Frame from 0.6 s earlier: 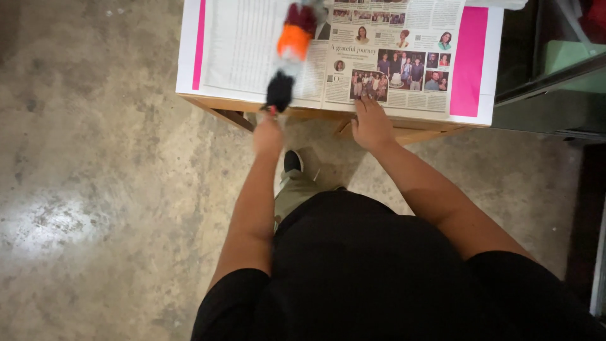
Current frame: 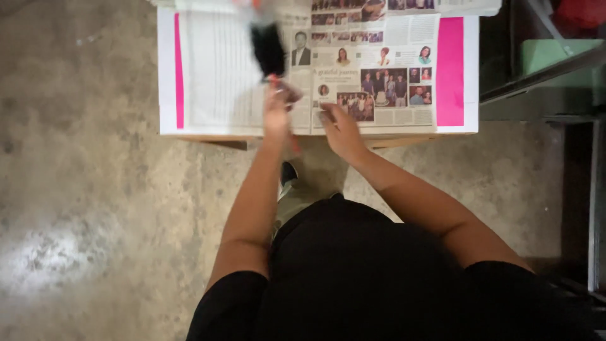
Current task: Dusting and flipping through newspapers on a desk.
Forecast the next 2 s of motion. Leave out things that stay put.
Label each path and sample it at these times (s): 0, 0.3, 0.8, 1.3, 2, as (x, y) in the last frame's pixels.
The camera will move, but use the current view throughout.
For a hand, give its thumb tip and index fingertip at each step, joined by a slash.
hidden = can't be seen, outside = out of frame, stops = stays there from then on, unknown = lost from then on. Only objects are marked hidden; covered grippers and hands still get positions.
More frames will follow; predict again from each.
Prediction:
multicolored feather duster: (264, 24) outside outside outside (337, 2)
left hand: (278, 92)/(279, 82) (323, 59)/(326, 50) (316, 60)/(311, 28) (315, 61)/(309, 28) (323, 65)/(324, 56)
right hand: (325, 119)/(322, 105) (332, 71)/(329, 66) (362, 68)/(382, 46) (374, 45)/(377, 47) (317, 78)/(320, 76)

